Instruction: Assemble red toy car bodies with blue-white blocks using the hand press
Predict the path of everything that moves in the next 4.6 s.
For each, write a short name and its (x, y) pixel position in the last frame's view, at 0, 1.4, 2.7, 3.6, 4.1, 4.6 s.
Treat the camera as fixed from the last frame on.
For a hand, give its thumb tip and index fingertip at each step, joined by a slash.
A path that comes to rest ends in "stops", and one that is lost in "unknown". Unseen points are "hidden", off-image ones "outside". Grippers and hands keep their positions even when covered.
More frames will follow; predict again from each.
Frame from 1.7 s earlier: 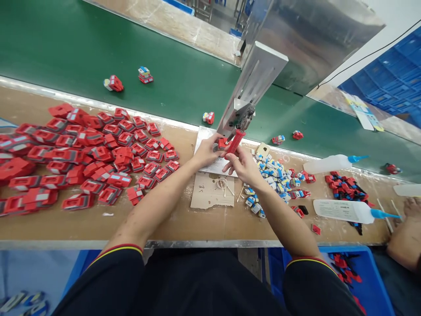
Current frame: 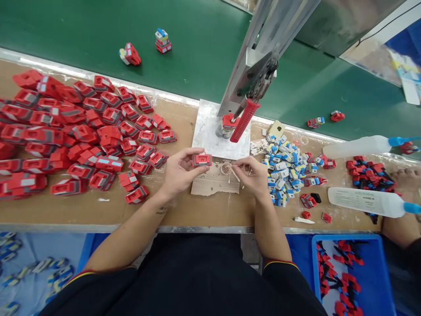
red toy car body: (202, 160) (207, 160) (209, 162) (222, 162) (221, 165) (215, 169)
blue-white block: hidden hidden hidden (293, 168) (293, 169) (240, 169)
cotton swab: (236, 167) (228, 172) (224, 173) (247, 180) stops
left hand: (212, 168)/(204, 153) (212, 170)/(207, 159) (213, 173)/(215, 162) (208, 168)/(208, 154) (212, 174)/(212, 161) (216, 181)/(209, 163)
right hand: (233, 164)/(234, 167) (233, 169)/(234, 173) (227, 170)/(232, 176) (277, 166)/(277, 163) (272, 174)/(274, 162) (227, 182)/(227, 168)

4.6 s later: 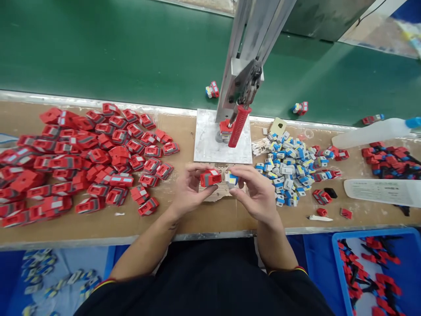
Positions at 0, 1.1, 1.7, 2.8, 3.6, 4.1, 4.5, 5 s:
red press lever handle: (238, 126) (238, 126) (238, 126) (238, 126) (267, 128) outside stops
assembled red toy car with block: (225, 128) (225, 128) (225, 128) (225, 128) (228, 128) (200, 149) (223, 193) (274, 150)
red toy car body: (210, 179) (218, 187) (220, 203) (182, 180) (181, 184) stops
blue-white block: (232, 178) (217, 204) (223, 230) (185, 191) (179, 199) (179, 199) (182, 195) (184, 191)
left hand: (219, 187)/(209, 170) (228, 211)/(221, 178) (229, 230)/(223, 195) (180, 186)/(185, 175) (227, 134)/(230, 124) (210, 158)/(201, 135) (227, 196)/(217, 194) (202, 184)/(195, 164)
right hand: (228, 187)/(226, 174) (215, 207)/(228, 196) (226, 230)/(217, 190) (254, 193)/(259, 173) (268, 174)/(251, 127) (266, 152)/(277, 100) (232, 192)/(229, 189) (272, 150)/(271, 138)

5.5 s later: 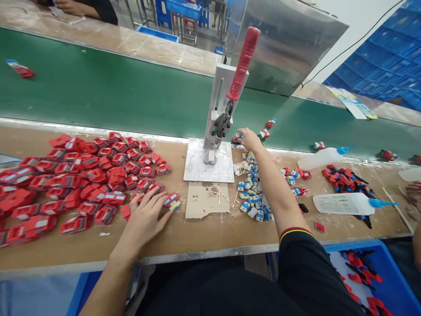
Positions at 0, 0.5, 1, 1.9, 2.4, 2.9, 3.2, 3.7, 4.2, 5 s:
red press lever handle: (243, 64) (243, 64) (243, 64) (227, 156) (222, 159) (220, 160) (217, 154) (218, 151) stops
assembled red toy car with block: (237, 138) (271, 149) stops
red toy car body: (170, 200) (188, 161) (213, 150) (213, 151) stops
blue-white block: (175, 205) (194, 167) (213, 158) (212, 159) hidden hidden hidden hidden hidden hidden
red toy car body: (154, 190) (154, 190) (154, 190) (154, 190) (154, 190) (154, 190) (154, 190) (161, 192) (168, 193) (197, 185)
cotton swab: (235, 199) (235, 199) (235, 199) (235, 199) (235, 199) (235, 199) (235, 199) (235, 199) (220, 193) (226, 184)
left hand: (169, 207)/(172, 198) (194, 168)/(183, 157) (211, 157)/(210, 146) (212, 159)/(210, 144) (213, 159)/(212, 146) (214, 159)/(212, 149) (213, 159)/(212, 149) (176, 172)/(177, 163) (164, 196)/(171, 190) (204, 195)/(199, 181)
right hand: (238, 139)/(236, 132) (238, 94)/(242, 66) (226, 82)/(231, 57) (230, 158)/(231, 140) (220, 169)/(220, 153) (215, 175)/(214, 163) (207, 168)/(210, 163) (233, 182)/(233, 176) (221, 194)/(220, 195) (225, 183)/(227, 185)

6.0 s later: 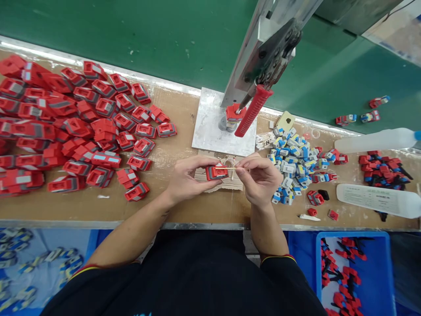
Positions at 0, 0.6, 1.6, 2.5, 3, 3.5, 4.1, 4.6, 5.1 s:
red toy car body: (217, 172) (215, 165) (216, 165) (214, 160) (210, 163) (214, 170) (218, 174) (215, 167) (217, 185)
blue-white block: hidden hidden hidden hidden (291, 138) (253, 169) (235, 179) (222, 177) (220, 197)
cotton swab: (229, 168) (244, 169) (224, 172) (250, 177) stops
left hand: (223, 181)/(220, 164) (217, 173)/(215, 160) (218, 173)/(218, 162) (209, 166)/(209, 154) (210, 167)/(208, 153) (217, 180)/(217, 161) (217, 184)/(219, 157) (217, 184)/(216, 163) (222, 211)/(222, 175)
right hand: (235, 167)/(240, 171) (247, 167)/(251, 172) (229, 170)/(232, 175) (270, 157)/(266, 153) (280, 145)/(283, 128) (243, 181)/(260, 161) (228, 188)/(237, 173) (216, 181)/(219, 177) (211, 214)/(220, 165)

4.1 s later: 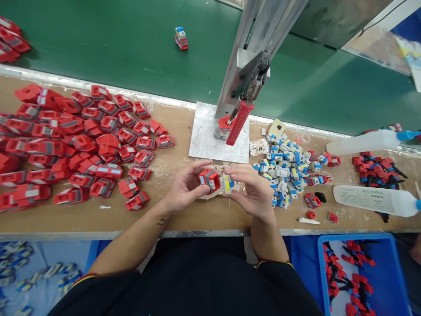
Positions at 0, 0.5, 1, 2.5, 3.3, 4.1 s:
red toy car body: (209, 180) (207, 174) (209, 189) (169, 155) (164, 169) hidden
blue-white block: (228, 184) (216, 183) (214, 202) (176, 161) (172, 173) (172, 173)
left hand: (211, 190)/(213, 165) (212, 190)/(210, 170) (217, 215)/(214, 180) (178, 166)/(176, 149) (209, 139)/(212, 118) (222, 132)/(219, 118)
right hand: (221, 193)/(228, 178) (211, 187)/(212, 183) (207, 218)/(212, 172) (243, 185)/(248, 162) (232, 164)/(230, 150) unknown

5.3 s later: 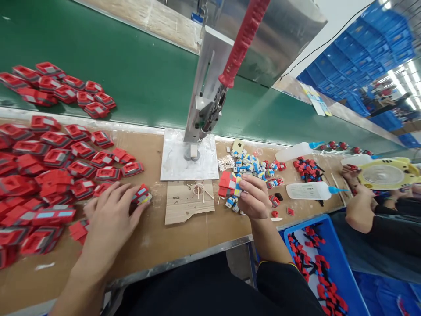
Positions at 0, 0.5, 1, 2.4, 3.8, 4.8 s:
red press lever handle: (243, 42) (243, 42) (243, 42) (216, 156) (208, 157) (208, 157)
red toy car body: (226, 184) (222, 132) (240, 143) stops
blue-white block: (237, 186) (227, 129) (244, 139) stops
red toy car body: (139, 195) (152, 201) (186, 146) (196, 146) stops
blue-white block: (146, 199) (170, 175) (189, 155) (196, 155) hidden hidden
bunch of red toy car bodies: (58, 89) (58, 89) (58, 89) (58, 89) (137, 101) (110, 107)
left hand: (144, 198)/(147, 186) (150, 206)/(161, 200) (191, 154)/(189, 136) (197, 152)/(200, 138) (167, 119)/(172, 113) (138, 93)/(132, 85)
right hand: (226, 202)/(231, 197) (226, 130)/(222, 128) (254, 67)/(247, 41) (215, 165)/(221, 147) (240, 170)/(236, 173) (226, 174)/(223, 177)

